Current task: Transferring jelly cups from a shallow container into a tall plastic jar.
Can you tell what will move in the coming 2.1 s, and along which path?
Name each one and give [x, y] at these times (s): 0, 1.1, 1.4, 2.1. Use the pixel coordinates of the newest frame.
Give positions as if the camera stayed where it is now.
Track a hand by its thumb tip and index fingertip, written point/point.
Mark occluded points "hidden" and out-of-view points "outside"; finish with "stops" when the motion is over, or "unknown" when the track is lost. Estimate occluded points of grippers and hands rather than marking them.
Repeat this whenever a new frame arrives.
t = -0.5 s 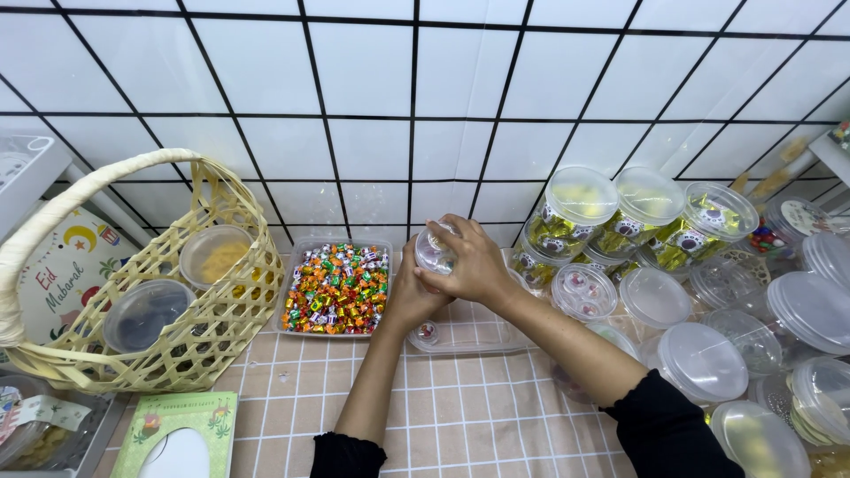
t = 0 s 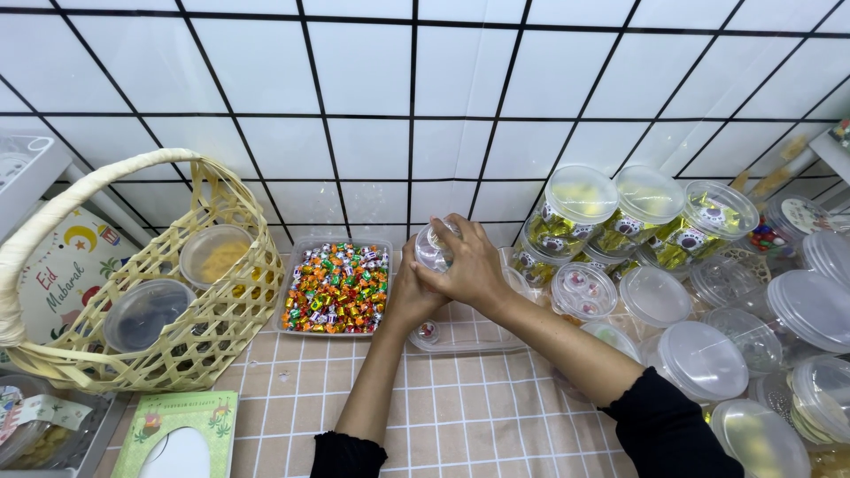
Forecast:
right hand: [411, 267]/[432, 222] [419, 271]/[431, 222] [415, 268]/[435, 218] [428, 278]/[428, 223]

